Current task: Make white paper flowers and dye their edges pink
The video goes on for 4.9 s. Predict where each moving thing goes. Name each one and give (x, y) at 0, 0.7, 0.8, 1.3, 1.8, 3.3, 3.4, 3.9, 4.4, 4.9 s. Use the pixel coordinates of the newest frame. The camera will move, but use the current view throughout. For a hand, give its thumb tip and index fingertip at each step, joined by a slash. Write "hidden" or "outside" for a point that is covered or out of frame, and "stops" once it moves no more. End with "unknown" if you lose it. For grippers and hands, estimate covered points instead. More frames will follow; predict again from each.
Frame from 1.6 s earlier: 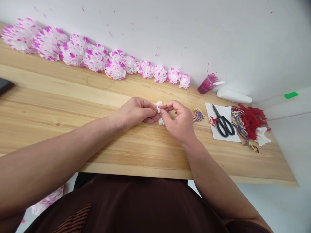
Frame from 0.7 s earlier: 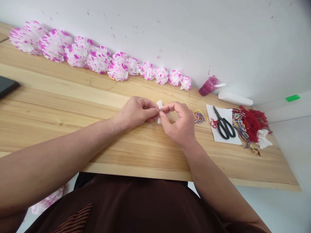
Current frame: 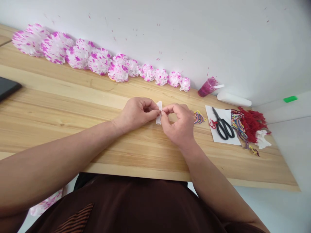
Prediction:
white paper flower: (159, 112) (161, 109) (162, 110) (161, 109) (162, 109) (162, 105) (163, 107) (162, 108) (161, 109) (159, 109)
left hand: (161, 113)/(156, 116) (158, 112)/(155, 112) (159, 111)/(154, 111) (158, 107)/(150, 106) (161, 108)/(152, 107) (158, 106)/(150, 106) (159, 108)/(151, 108) (164, 109)/(154, 107) (159, 110)/(152, 112) (158, 102)/(148, 104)
right hand: (164, 113)/(163, 115) (165, 110)/(167, 111) (166, 110)/(168, 113) (165, 113)/(167, 115) (163, 109)/(165, 111) (164, 110)/(167, 109) (162, 110)/(166, 109) (161, 110)/(164, 115) (161, 110)/(164, 111) (162, 112)/(164, 116)

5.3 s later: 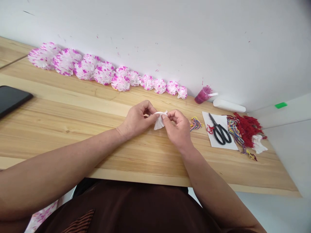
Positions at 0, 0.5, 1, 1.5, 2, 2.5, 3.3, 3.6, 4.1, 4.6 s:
left hand: (163, 115)/(154, 115) (160, 112)/(152, 114) (158, 109)/(149, 112) (157, 112)/(151, 112) (153, 98)/(152, 106) (160, 111)/(160, 114) (160, 114)/(161, 115) (159, 116)/(159, 117) (161, 117)/(159, 119) (157, 115)/(155, 115)
right hand: (163, 115)/(165, 120) (160, 115)/(163, 119) (160, 118)/(165, 111) (161, 124)/(159, 115) (159, 121)/(161, 116) (164, 114)/(167, 113) (163, 115)/(166, 114) (162, 117)/(164, 114) (163, 118)/(164, 118) (166, 117)/(169, 111)

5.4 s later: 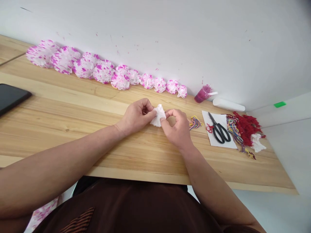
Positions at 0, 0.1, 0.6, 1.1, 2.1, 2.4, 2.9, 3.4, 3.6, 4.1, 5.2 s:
white paper flower: (158, 115) (160, 116) (157, 120) (160, 117) (157, 117) (158, 115) (157, 116) (161, 117) (160, 116) (162, 113) (164, 112)
left hand: (158, 114)/(151, 113) (160, 116)/(153, 116) (162, 114)/(153, 115) (160, 114)/(152, 114) (162, 113)/(154, 111) (158, 110)/(151, 110) (164, 115)/(156, 111) (162, 113)/(153, 114) (164, 113)/(156, 112) (159, 102)/(155, 108) (154, 109)/(155, 108)
right hand: (163, 119)/(165, 119) (161, 117)/(164, 117) (162, 117)/(164, 122) (163, 115)/(165, 121) (164, 115)/(164, 118) (163, 116)/(164, 119) (162, 117)/(162, 119) (164, 114)/(166, 122) (164, 115)/(164, 122) (165, 113)/(165, 117) (172, 113)/(169, 113)

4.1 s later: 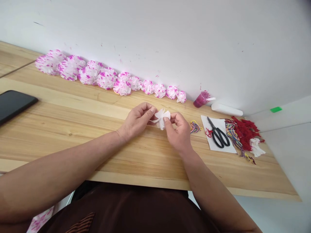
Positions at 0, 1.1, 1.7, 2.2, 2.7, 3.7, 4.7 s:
left hand: (159, 108)/(156, 113) (154, 114)/(156, 113) (160, 122)/(155, 129) (159, 123)/(159, 124) unknown
right hand: (165, 118)/(165, 122) (172, 119)/(169, 119) (172, 118)/(168, 119) (175, 114)/(176, 109) (157, 126)/(157, 130) (159, 129)/(160, 130) (153, 126)/(156, 127)

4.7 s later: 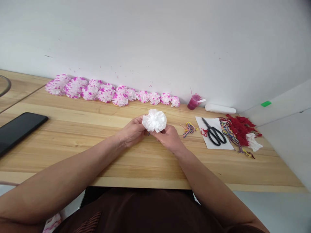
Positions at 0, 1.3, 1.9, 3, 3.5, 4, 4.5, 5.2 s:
white paper flower: (155, 120) (155, 120) (151, 115) (151, 117) (153, 118) (154, 122) (157, 121) (162, 127)
left hand: (158, 125)/(155, 122) (158, 126)/(154, 129) (155, 121)/(153, 123) (154, 122)/(151, 120) (155, 126)/(154, 121) (157, 130)/(156, 124) (159, 129)/(157, 123) (162, 136)/(158, 136)
right hand: (149, 131)/(153, 132) (150, 128)/(152, 132) (150, 126)/(150, 131) (149, 128)/(150, 135) (156, 127)/(155, 128) (166, 117)/(166, 121) (147, 130)/(144, 128) (146, 131)/(149, 122)

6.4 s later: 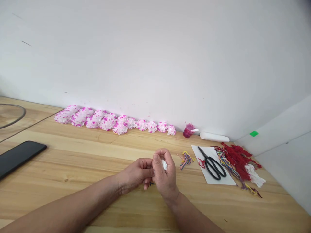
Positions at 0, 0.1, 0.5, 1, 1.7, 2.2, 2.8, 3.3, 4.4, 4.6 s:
white paper flower: (164, 165) (163, 163) (162, 161) (149, 146) (148, 145) (147, 150) (147, 148) (144, 146) (146, 149) (148, 154)
left hand: (161, 173)/(159, 175) (160, 173)/(158, 175) (160, 169)/(153, 173) (148, 148)/(146, 151) (148, 152)/(148, 152) (151, 156)/(148, 157) (146, 157)/(142, 158) (145, 153)/(141, 153) (148, 153)/(143, 157) (148, 157)/(145, 160)
right hand: (153, 154)/(154, 157) (152, 154)/(154, 155) (154, 154)/(155, 150) (152, 163)/(156, 144) (149, 166)/(151, 148) (147, 166)/(149, 148) (140, 173)/(146, 148) (142, 175)/(148, 147) (152, 165)/(151, 151) (155, 161)/(156, 145)

